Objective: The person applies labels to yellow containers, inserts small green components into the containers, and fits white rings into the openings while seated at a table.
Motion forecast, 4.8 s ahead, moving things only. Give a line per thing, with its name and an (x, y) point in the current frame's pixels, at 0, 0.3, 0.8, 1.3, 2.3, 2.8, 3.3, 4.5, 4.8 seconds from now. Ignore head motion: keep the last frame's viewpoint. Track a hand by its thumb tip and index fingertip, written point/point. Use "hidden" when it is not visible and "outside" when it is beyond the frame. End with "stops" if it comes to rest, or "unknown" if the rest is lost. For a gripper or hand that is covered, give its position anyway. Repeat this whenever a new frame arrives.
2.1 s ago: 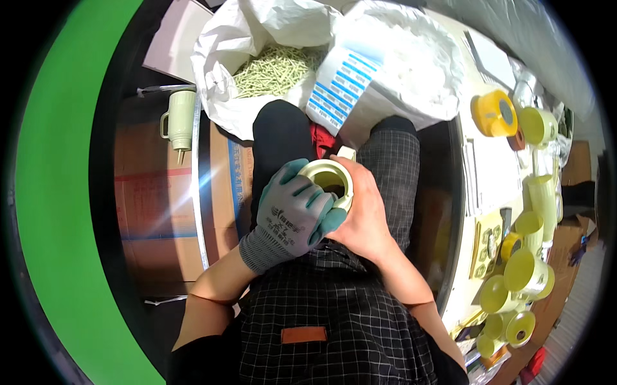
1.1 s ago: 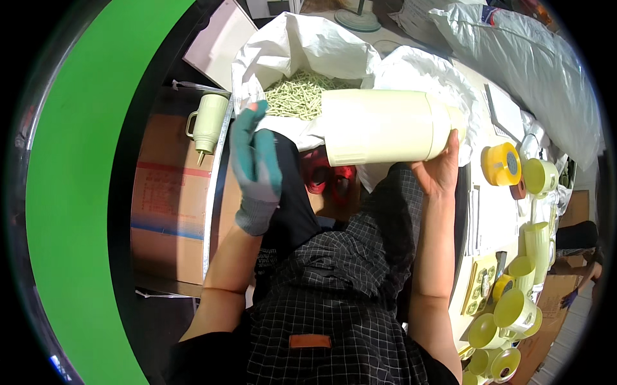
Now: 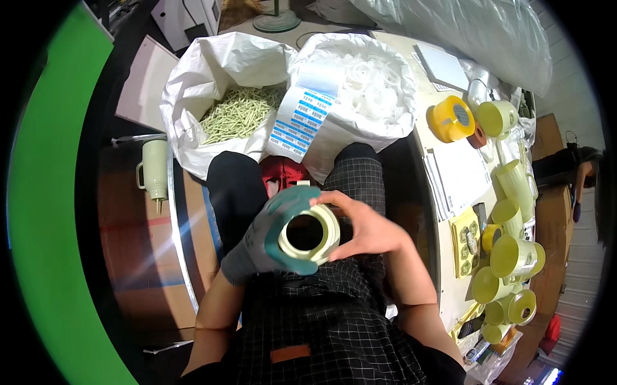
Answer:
pale yellow jug with handle: (308, 231) (319, 235) (320, 218) (314, 217) (297, 211) (341, 241) (314, 236) (325, 220) (321, 217)
small blue and white label: hidden hidden hidden hidden hidden hidden hidden (256, 135) (282, 192)
left hand: (315, 267)/(315, 200) (329, 268)/(330, 207) (322, 228)/(297, 177) (297, 228)/(289, 209) (272, 212)/(267, 199) (331, 255)/(325, 224) (285, 143)/(280, 124) (257, 144)/(251, 135) (266, 195)/(268, 191)
right hand: (327, 260)/(312, 202) (383, 92)/(378, 82) (338, 169)/(337, 154) (308, 249)/(313, 220) (275, 248)/(284, 228) (370, 271)/(400, 224) (355, 280)/(366, 228) (352, 275)/(374, 229) (337, 276)/(367, 228)

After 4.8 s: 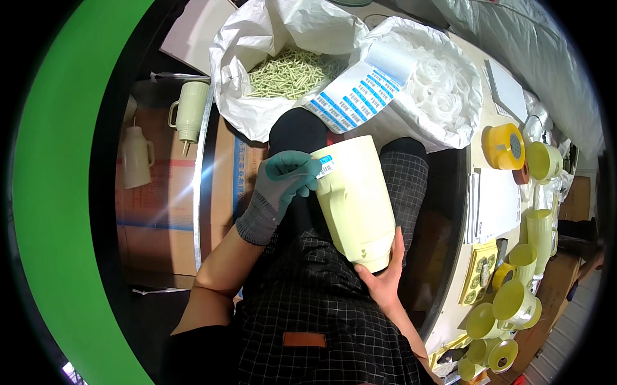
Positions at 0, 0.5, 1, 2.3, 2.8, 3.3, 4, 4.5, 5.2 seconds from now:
pale yellow jug with handle: (355, 202) (361, 204) (351, 216) (371, 213) (371, 213) (371, 213) (358, 195) (348, 197) (343, 199)
small knife with wrapped handle: (487, 270) (487, 270) (487, 270) (491, 239) (500, 277) (461, 248) (386, 200) (375, 220) (361, 216)
blank white backing sheet: (496, 204) (496, 204) (496, 204) (500, 206) (507, 218) (400, 237) hidden hidden hidden
left hand: (308, 165)/(310, 161) (303, 177)/(293, 150) (342, 231)/(357, 199) (471, 218)/(473, 213) (464, 158)/(464, 150) (403, 149)/(401, 145) (325, 153)/(324, 149) (350, 184)/(340, 178) (334, 174)/(321, 162)
right hand: (354, 266)/(397, 227) (374, 267)/(408, 222) (356, 154)/(367, 138) (484, 233)/(493, 234) (497, 260)/(504, 262) (414, 268)/(413, 266) (350, 209)/(389, 174) (331, 224)/(376, 187) (329, 226)/(359, 188)

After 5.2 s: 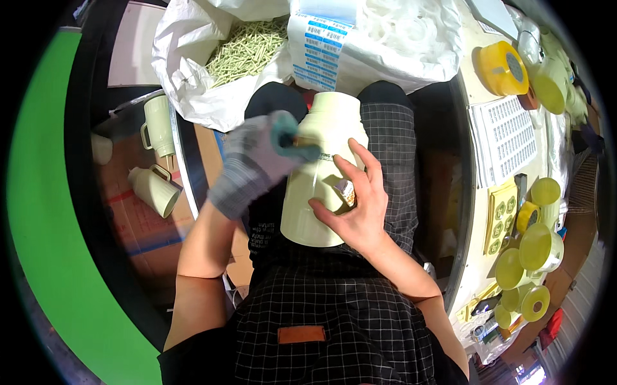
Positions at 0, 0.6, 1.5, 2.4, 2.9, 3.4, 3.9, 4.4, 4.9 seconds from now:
pale yellow jug with handle: (323, 173) (316, 173) (345, 135) (336, 167) (338, 166) (339, 164) (544, 178) (554, 91) (554, 91)
small knife with wrapped handle: (345, 191) (494, 221) (514, 223) (382, 169) (339, 151) (416, 186) (503, 182) (519, 181) hidden
round green sticker: hidden hidden (497, 211) (347, 170) (335, 169) (325, 162) hidden hidden hidden
left hand: (306, 148)/(287, 140) (302, 100)/(300, 98) (485, 208)/(500, 194) (339, 237)/(318, 190) (344, 230)/(326, 184) (298, 211)/(307, 189) (405, 248)/(416, 233) (294, 168)/(282, 146) (178, 145)/(175, 151)
right hand: (316, 207)/(335, 158) (462, 196)/(456, 194) (498, 209)/(505, 219) (354, 157)/(382, 152) (337, 158)/(368, 142) (351, 190)/(377, 142) (535, 205)/(547, 207) (511, 174)/(525, 180) (400, 166)/(411, 141)

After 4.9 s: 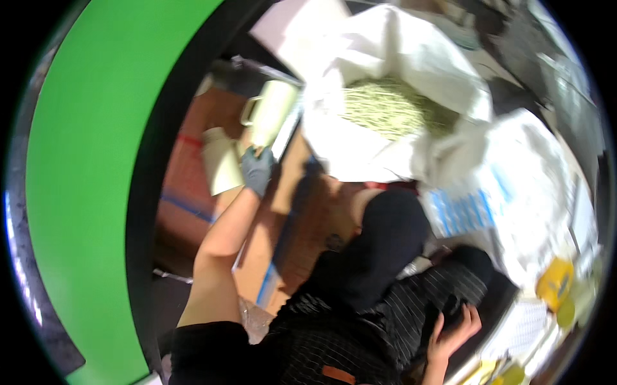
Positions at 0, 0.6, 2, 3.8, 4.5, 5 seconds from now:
pale yellow jug with handle: (203, 85) (201, 75) (178, 173) (405, 324) (441, 355) (402, 341)
thin pale green plastic stick: hidden hidden hidden hidden (465, 327) (388, 353)
left hand: (274, 148)/(266, 148) (202, 79)/(179, 71) (183, 191)/(185, 191) (367, 241)/(378, 229) (378, 287)/(372, 239) (386, 349)/(403, 340)
right hand: (444, 316)/(466, 306) (414, 261)/(416, 248) (416, 266)/(421, 257) (460, 326)/(460, 287) (405, 341)/(465, 316) (376, 322)/(426, 310)

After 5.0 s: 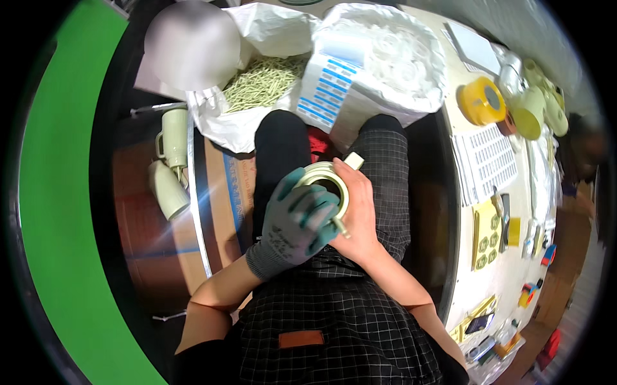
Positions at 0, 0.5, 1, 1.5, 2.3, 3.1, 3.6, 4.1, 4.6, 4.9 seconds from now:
pale yellow jug with handle: (323, 191) (279, 163) (251, 104) (341, 187) (318, 183) (319, 177) (352, 202) (340, 192) stops
roll of blue and white labels: (328, 87) (328, 87) (328, 87) (328, 87) (328, 87) (328, 87) (328, 87) (330, 84) (338, 82) (337, 77)
thin pale green plastic stick: (337, 224) (292, 162) hidden hidden hidden hidden hidden hidden hidden hidden
left hand: (336, 225)/(336, 200) (303, 183)/(259, 154) (283, 135)/(219, 101) (354, 211)/(339, 159) (316, 186)/(305, 170) (306, 174)/(308, 163) (342, 198)/(344, 165) (327, 69)/(327, 57) (327, 73)/(326, 67) (324, 71)/(322, 65)
right hand: (313, 211)/(337, 167) (280, 181)/(280, 134) (262, 143)/(259, 87) (408, 66)/(415, 66) (320, 201)/(329, 173) (306, 212)/(319, 193) (359, 236)/(385, 214) (370, 250)/(396, 204) (365, 249)/(391, 205) (362, 250)/(391, 205)

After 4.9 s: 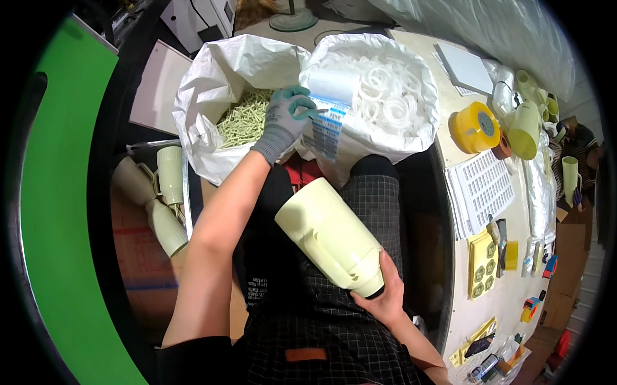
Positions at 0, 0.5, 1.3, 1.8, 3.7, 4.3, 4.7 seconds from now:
pale yellow jug with handle: (331, 238) (336, 226) (339, 255) (334, 238) (338, 229) stops
small blue and white label: (321, 112) (294, 203) hidden hidden hidden hidden hidden
small knife with wrapped handle: (494, 231) (494, 231) (494, 231) (493, 224) (499, 159) (492, 180) (463, 193)
left hand: (314, 113)/(312, 107) (284, 205)/(286, 209) (289, 256)/(290, 247) (337, 243)/(348, 225) (449, 213)/(457, 208) (451, 217)/(459, 210) (454, 217)/(462, 209)
right hand: (355, 292)/(383, 250) (350, 282)/(381, 245) (350, 206)/(361, 191) (491, 224)/(495, 219) (495, 161)/(504, 155) (491, 176)/(493, 181) (486, 167)/(491, 180)

